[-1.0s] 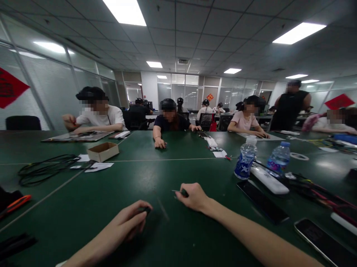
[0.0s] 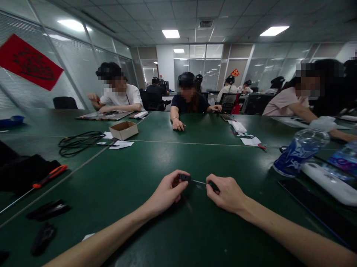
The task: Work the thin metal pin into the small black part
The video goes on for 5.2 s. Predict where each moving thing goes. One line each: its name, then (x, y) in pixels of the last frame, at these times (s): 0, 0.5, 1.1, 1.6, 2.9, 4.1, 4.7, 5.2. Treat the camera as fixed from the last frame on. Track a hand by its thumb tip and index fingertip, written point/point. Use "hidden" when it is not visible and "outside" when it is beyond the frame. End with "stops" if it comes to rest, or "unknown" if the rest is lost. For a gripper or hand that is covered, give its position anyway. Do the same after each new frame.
small black-handled screwdriver (thin metal pin): (208, 183) (207, 183) (208, 182) (206, 183) (205, 183) (205, 188) (205, 188) (200, 215)
small black plastic part: (185, 179) (186, 179) (189, 181) (187, 184) (187, 183) (184, 187) stops
left hand: (189, 181)/(191, 176) (190, 182)/(192, 177) (187, 180)/(193, 173) (187, 180)/(191, 173) (189, 183)/(192, 178) (187, 180)/(191, 181) (190, 186)/(193, 183) (188, 180)/(192, 180)
right hand: (208, 186)/(208, 187) (209, 186)/(208, 187) (210, 186)/(208, 187) (208, 187)/(206, 187) (209, 188)/(207, 188) (208, 190)/(206, 191) (208, 192)/(206, 193) (207, 214)/(206, 213)

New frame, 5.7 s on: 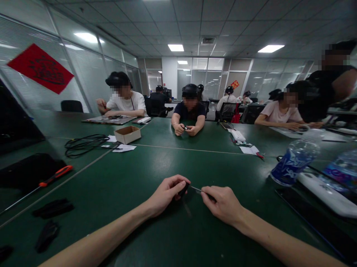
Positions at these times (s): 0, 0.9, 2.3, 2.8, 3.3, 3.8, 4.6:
small black plastic part: (184, 189) (181, 185) (178, 181) (178, 180) (178, 180) (178, 180) (183, 188)
left hand: (186, 182)/(190, 183) (182, 178)/(188, 179) (177, 173)/(183, 174) (176, 173)/(182, 173) (177, 173)/(183, 173) (177, 174)/(183, 173) (184, 181)/(189, 183)
right hand: (204, 195)/(202, 195) (203, 201)/(200, 201) (204, 195)/(200, 192) (204, 194)/(199, 188) (204, 194)/(199, 188) (204, 194)/(199, 189) (204, 197)/(199, 191)

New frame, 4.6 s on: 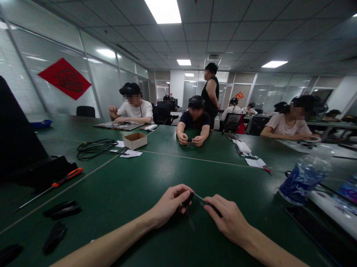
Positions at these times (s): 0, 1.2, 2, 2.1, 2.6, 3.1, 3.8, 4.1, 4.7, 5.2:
small black-handled screwdriver (thin metal pin): (205, 202) (204, 202) (207, 200) (207, 200) (206, 204) (206, 202) (205, 206) (203, 220) (205, 202) (205, 203)
left hand: (190, 191)/(194, 194) (188, 190)/(193, 191) (191, 192)/(195, 191) (192, 193)/(195, 192) (191, 193)/(195, 195) (191, 192)/(194, 195) (192, 199)/(193, 203) (192, 197)/(194, 204) (190, 193)/(194, 197) (192, 195)/(195, 196)
right hand: (209, 209)/(204, 203) (209, 207)/(204, 204) (211, 205)/(207, 203) (210, 205)/(207, 202) (209, 211)/(205, 205) (209, 209)/(204, 204) (210, 216)/(203, 208) (209, 227)/(201, 220) (208, 210)/(204, 204) (208, 210)/(204, 203)

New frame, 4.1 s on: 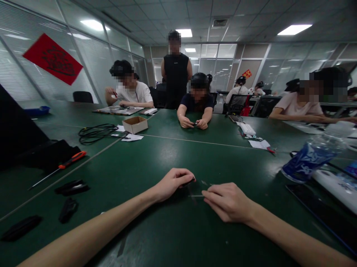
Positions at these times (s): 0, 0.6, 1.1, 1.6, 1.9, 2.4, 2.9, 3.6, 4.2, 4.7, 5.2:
small black-handled screwdriver (thin metal pin): (204, 196) (207, 180) (207, 181) (199, 200) (205, 183) (207, 181) (206, 182) (205, 184) (204, 186) (204, 185) (206, 182)
left hand: (194, 176)/(195, 182) (192, 172)/(196, 176) (193, 174)/(197, 175) (196, 179)/(199, 184) (193, 172)/(196, 176) (193, 173)/(196, 173) (193, 175)/(196, 176) (191, 171)/(195, 175) (191, 171)/(194, 170) (188, 178)/(190, 171) (191, 183)/(188, 173)
right hand: (210, 202)/(202, 195) (210, 187)/(206, 182) (210, 187)/(205, 181) (207, 203)/(199, 198) (210, 190)/(204, 184) (210, 187)/(206, 182) (211, 189)/(205, 182) (210, 190)/(204, 185) (209, 192)/(204, 187) (209, 192)/(203, 186) (209, 188)/(206, 184)

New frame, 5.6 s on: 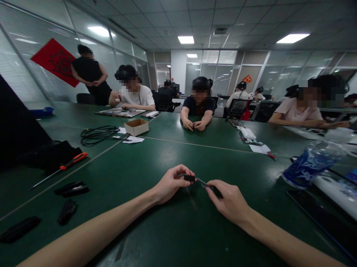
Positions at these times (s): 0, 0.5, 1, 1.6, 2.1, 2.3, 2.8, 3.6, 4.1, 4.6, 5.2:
small black-handled screwdriver (thin metal pin): (208, 185) (207, 185) (207, 185) (208, 185) (207, 186) (207, 186) (208, 184) (204, 191) (206, 182) stops
left hand: (191, 184)/(189, 175) (190, 189)/(187, 177) (192, 193)/(192, 175) (194, 195)/(194, 176) (193, 197)/(194, 178) (194, 197)/(194, 178) (195, 192)/(195, 175) (195, 193)/(196, 175) (198, 191)/(196, 176) (197, 186)/(198, 173) (195, 186)/(199, 173)

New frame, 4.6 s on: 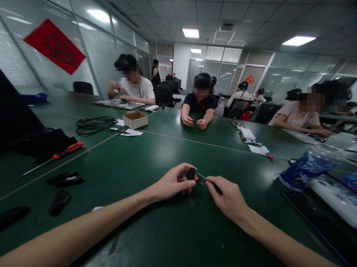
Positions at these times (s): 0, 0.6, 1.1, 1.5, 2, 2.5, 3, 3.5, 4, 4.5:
small black-handled screwdriver (thin metal pin): (207, 179) (207, 179) (207, 179) (207, 181) (207, 184) (208, 186) (208, 185) (208, 185) (206, 185) (207, 188)
small black plastic part: (190, 174) (191, 175) (190, 173) (191, 177) (191, 179) (190, 180) (191, 179) (191, 179) (190, 181) (191, 183)
left hand: (196, 183)/(198, 170) (194, 183)/(198, 170) (194, 179)/(198, 170) (195, 188)/(198, 171) (197, 187)/(200, 179) (193, 185)/(200, 182) (192, 182)/(199, 181) (193, 184)/(199, 180) (194, 182)/(198, 182) (193, 181)/(198, 186)
right hand: (210, 185)/(205, 180) (210, 185)/(205, 181) (209, 185)/(205, 180) (210, 186)/(205, 181) (210, 190)/(205, 184) (211, 192)/(206, 189) (211, 190)/(205, 188) (211, 189)/(205, 188) (209, 190)/(205, 188) (210, 193)/(205, 191)

